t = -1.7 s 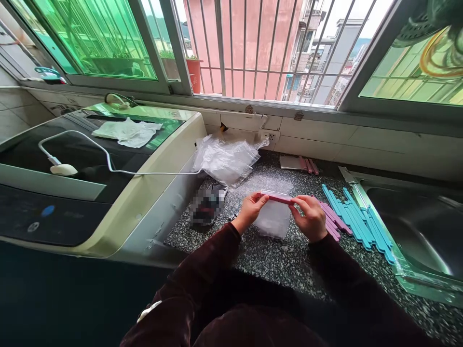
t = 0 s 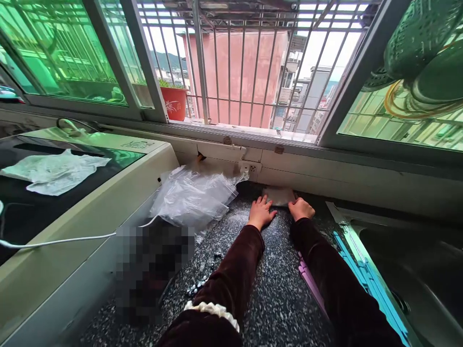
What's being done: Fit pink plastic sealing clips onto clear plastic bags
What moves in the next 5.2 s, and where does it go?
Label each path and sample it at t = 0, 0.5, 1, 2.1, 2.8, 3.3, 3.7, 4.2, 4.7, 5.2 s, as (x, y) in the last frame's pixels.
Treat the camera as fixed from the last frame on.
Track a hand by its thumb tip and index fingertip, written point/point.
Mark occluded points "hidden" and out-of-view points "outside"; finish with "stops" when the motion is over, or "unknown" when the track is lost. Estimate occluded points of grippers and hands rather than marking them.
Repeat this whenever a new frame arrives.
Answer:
small clear plastic bag: hidden hidden (235, 183) (262, 261) (264, 277) (261, 276) (254, 263) (259, 259) (264, 260) (261, 257)
left hand: (276, 212)/(273, 201) (262, 205)/(260, 196) (227, 191)/(229, 192) (247, 264)/(244, 273) (251, 272)/(250, 280) (247, 264)/(243, 275) (237, 252)/(237, 264) (239, 256)/(242, 253) (247, 273)/(253, 274) (238, 262)/(244, 264)
right hand: (291, 202)/(295, 204) (280, 194)/(279, 194) (241, 178)/(243, 182) (280, 270)/(282, 261) (277, 267)/(280, 266) (279, 268)/(282, 271) (271, 277)/(272, 276) (273, 274)/(276, 277) (278, 272)/(282, 281) (276, 277)/(281, 285)

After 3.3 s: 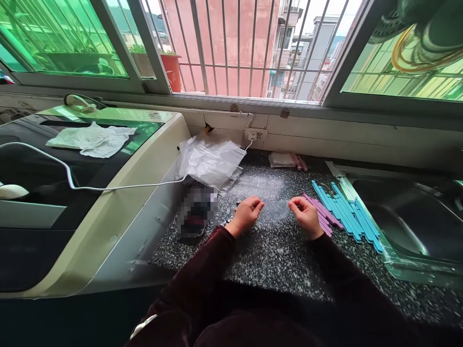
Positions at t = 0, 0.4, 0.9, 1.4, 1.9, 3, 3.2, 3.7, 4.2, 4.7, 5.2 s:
small clear plastic bag: (276, 209) (270, 201) (273, 198) (277, 199) (275, 197) (278, 225) (277, 226) (274, 230) stops
left hand: (264, 202)/(262, 210) (257, 192)/(257, 203) (259, 195)/(259, 196) (265, 208)/(270, 208) (257, 202)/(262, 203) (273, 219)/(268, 221) (272, 217)/(268, 220) (272, 217)/(269, 221) (272, 221)/(270, 222) (270, 218)/(268, 220) (271, 217)/(269, 220)
right hand: (289, 202)/(291, 206) (283, 208)/(284, 210) (285, 206)/(287, 211) (288, 205)/(291, 212) (287, 208)/(290, 215) (288, 215)/(291, 220) (287, 216)/(291, 221) (280, 219)/(283, 223) stops

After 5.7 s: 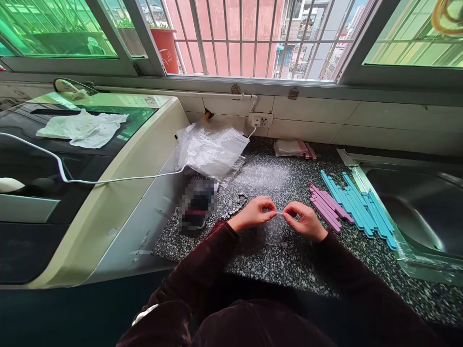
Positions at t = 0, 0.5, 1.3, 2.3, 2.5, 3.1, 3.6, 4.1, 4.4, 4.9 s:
small clear plastic bag: (276, 225) (279, 215) (271, 200) (267, 201) (265, 205) (266, 208) (264, 212) (269, 215) stops
pink sealing clip: hidden (323, 207) (327, 210) (308, 204) (287, 195) (272, 195) (271, 198) (274, 202) (273, 202) (275, 199)
left hand: (276, 213)/(274, 216) (277, 211)/(274, 210) (267, 201)/(265, 203) (264, 200)/(268, 192) (263, 200)/(267, 196) (265, 203)/(271, 198) (265, 192)/(267, 200) (272, 197)/(272, 205) (274, 197)/(273, 207) (268, 203)/(270, 203)
right hand: (283, 212)/(285, 217) (291, 205)/(292, 211) (340, 220)/(341, 224) (320, 216)/(323, 220) (298, 205)/(303, 209) (284, 203)/(286, 205) (282, 205)/(285, 207) (278, 208)/(280, 202) (278, 207)/(280, 206) (283, 205)/(284, 205)

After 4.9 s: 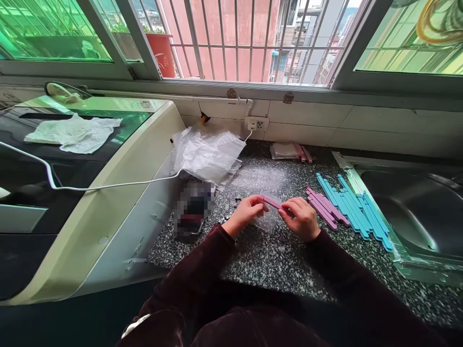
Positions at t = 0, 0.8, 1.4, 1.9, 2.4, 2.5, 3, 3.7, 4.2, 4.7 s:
small clear plastic bag: (265, 218) (264, 219) (265, 220) (265, 219) (265, 218) (265, 218) (264, 217) (264, 215) (262, 213) (259, 210)
left hand: (265, 207)/(267, 207) (263, 194)/(265, 209) (262, 194)/(262, 207) (262, 194)/(262, 204) (261, 194)/(261, 203) (261, 193)/(262, 203) (261, 194)/(260, 205) (261, 192)/(260, 205) (257, 191)/(257, 202) (254, 189)/(254, 200)
right hand: (280, 209)/(281, 209) (279, 210)/(279, 209) (280, 210)/(274, 204) (280, 209)/(274, 202) (281, 209)/(275, 201) (280, 209)/(274, 201) (280, 207)/(274, 200) (280, 205)/(277, 199) (285, 204)/(281, 199) (289, 201)/(287, 196)

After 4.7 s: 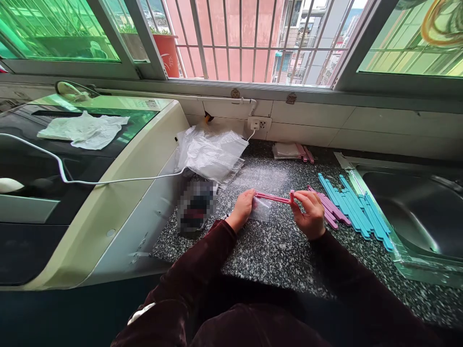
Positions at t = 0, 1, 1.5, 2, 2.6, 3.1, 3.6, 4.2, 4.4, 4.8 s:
pink sealing clip: (280, 199) (287, 197) (289, 197) (289, 198) (288, 198) (293, 204) (294, 205) (296, 203) (303, 202) (310, 197)
left hand: (256, 187)/(256, 198) (251, 183)/(252, 194) (248, 184)/(251, 192) (248, 183)/(250, 192) (248, 183)/(249, 194) (252, 185)/(253, 198) (254, 186)/(256, 199) (264, 193)/(259, 194) (265, 196)/(262, 193) (267, 197)/(267, 193)
right hand: (290, 199)/(288, 195) (297, 200)/(296, 197) (299, 201)/(298, 198) (299, 202)/(298, 199) (298, 203)/(298, 199) (287, 207)/(290, 200) (285, 206)/(287, 202) (288, 204)/(290, 201) (293, 201)/(295, 198) (299, 196)/(302, 194)

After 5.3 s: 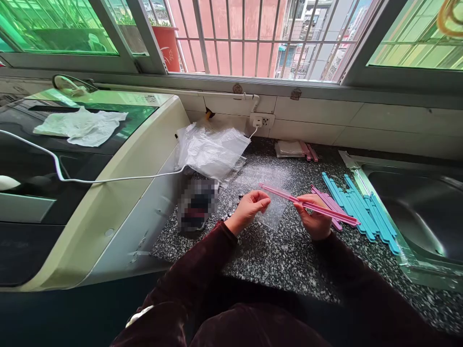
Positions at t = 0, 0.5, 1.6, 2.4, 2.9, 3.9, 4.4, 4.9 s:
pink sealing clip: (305, 203) (301, 206) (297, 205) (293, 203) (290, 199) (288, 202) (282, 201) (278, 201)
left hand: (273, 199)/(267, 201) (269, 196)/(264, 206) (270, 198)/(266, 200) (268, 193)/(264, 200) (263, 190)/(260, 196) (269, 193)/(264, 206) (271, 196)/(264, 208) (272, 197)/(266, 208)

